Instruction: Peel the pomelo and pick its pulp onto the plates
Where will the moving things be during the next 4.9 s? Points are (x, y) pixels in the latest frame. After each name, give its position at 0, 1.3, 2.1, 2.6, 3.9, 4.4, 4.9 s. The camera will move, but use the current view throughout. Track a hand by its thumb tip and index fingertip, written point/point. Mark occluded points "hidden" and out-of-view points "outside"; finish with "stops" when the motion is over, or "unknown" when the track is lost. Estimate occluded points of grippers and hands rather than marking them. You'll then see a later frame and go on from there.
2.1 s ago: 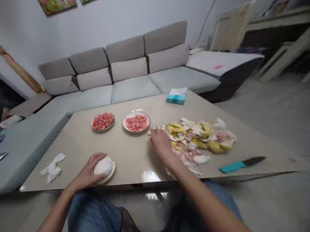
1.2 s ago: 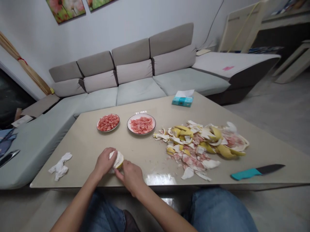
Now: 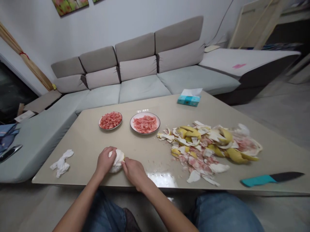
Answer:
partly peeled white pomelo: (117, 160) (116, 162) (116, 162) (115, 162) (134, 168) (135, 169) (138, 172)
left hand: (115, 150)/(117, 150) (113, 153)/(117, 152) (113, 152)/(117, 152) (112, 152)/(116, 152) (134, 176)/(138, 159) (137, 179)/(134, 160) (137, 182)/(139, 160)
right hand: (123, 162)/(123, 164) (122, 165)/(124, 167) (123, 163)/(125, 168) (125, 159)/(126, 166) (144, 164)/(148, 172) (154, 154)/(151, 153) (142, 175)/(144, 173)

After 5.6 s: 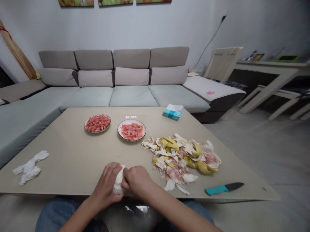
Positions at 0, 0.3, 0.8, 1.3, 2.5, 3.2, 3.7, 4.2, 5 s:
left hand: (121, 190)/(122, 169) (119, 188)/(119, 167) (118, 187)/(118, 166) (120, 187)/(120, 167) (118, 184)/(116, 166) (117, 185)/(118, 166) (120, 184)/(118, 165) (118, 182)/(117, 164) (118, 182)/(115, 164)
right hand: (124, 179)/(126, 178) (141, 157)/(143, 166) (126, 177)/(131, 179) (124, 180)/(130, 176) (164, 152)/(157, 152) (125, 182)/(128, 184) (127, 178)/(125, 182) (127, 174)/(130, 180) (166, 149)/(168, 147)

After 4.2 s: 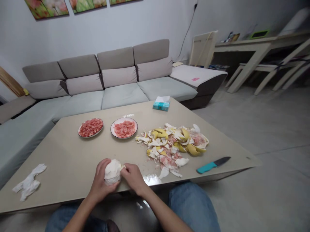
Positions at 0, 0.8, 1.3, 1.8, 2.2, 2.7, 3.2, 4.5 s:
right hand: (121, 170)/(124, 174) (154, 140)/(156, 137) (120, 173)/(124, 176) (122, 168)/(123, 172) (124, 168)/(124, 174) (120, 176)/(124, 175) (125, 172)/(125, 178) (147, 146)/(141, 147)

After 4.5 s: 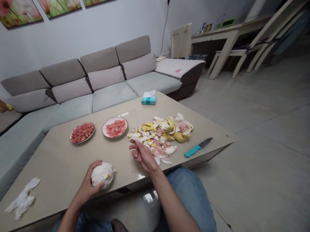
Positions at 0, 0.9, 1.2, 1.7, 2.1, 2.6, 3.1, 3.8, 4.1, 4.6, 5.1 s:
partly peeled white pomelo: (103, 176) (105, 172) (105, 172) (106, 172) (106, 173) (106, 173) (106, 173) (105, 175) (102, 178) (107, 176) (110, 173)
left hand: (103, 181)/(101, 165) (107, 179)/(105, 162) (108, 178)/(106, 161) (108, 178)/(106, 162) (107, 178)/(106, 162) (107, 178)/(105, 162) (107, 177)/(105, 162) (92, 163)/(98, 156) (88, 171)/(100, 163) (101, 182)/(100, 168) (113, 185)/(105, 164)
right hand: (134, 142)/(129, 144) (112, 176)/(114, 171) (111, 175)/(113, 172) (115, 171)/(118, 175) (118, 169)/(119, 174) (125, 156)/(123, 160) (135, 150)/(134, 147) (113, 176)/(115, 166) (107, 189)/(107, 166) (112, 180)/(109, 161) (112, 181)/(119, 181)

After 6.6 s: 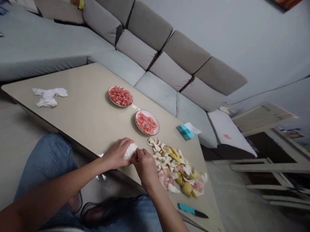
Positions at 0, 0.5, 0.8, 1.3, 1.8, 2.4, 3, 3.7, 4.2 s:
left hand: (133, 161)/(135, 144) (132, 162)/(136, 146) (129, 165)/(137, 147) (126, 161)/(134, 144) (127, 164)/(135, 145) (127, 155)/(130, 137) (132, 162)/(137, 145) (132, 165)/(139, 148) (130, 163)/(137, 147)
right hand: (139, 155)/(136, 155) (138, 156)/(136, 156) (140, 155)/(138, 156) (135, 156)/(134, 152) (142, 153)/(142, 158) (166, 156)/(165, 152) (138, 156)/(136, 153) (139, 159)/(137, 155) (143, 156)/(141, 155)

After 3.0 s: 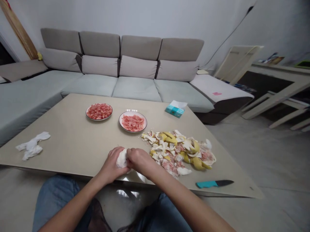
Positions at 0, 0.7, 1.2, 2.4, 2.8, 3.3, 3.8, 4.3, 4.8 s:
left hand: (127, 168)/(126, 150) (128, 171)/(128, 151) (126, 170)/(126, 151) (125, 169)/(127, 151) (127, 170)/(130, 153) (128, 173)/(131, 156) (127, 172)/(130, 155) (128, 164)/(130, 152) (121, 161)/(122, 151)
right hand: (130, 160)/(127, 158) (132, 163)/(129, 159) (133, 157)/(132, 157) (150, 151)/(147, 146) (133, 164)/(134, 165) (135, 166)/(134, 164) (136, 159)/(136, 161) (135, 163)/(134, 163) (150, 153)/(147, 155)

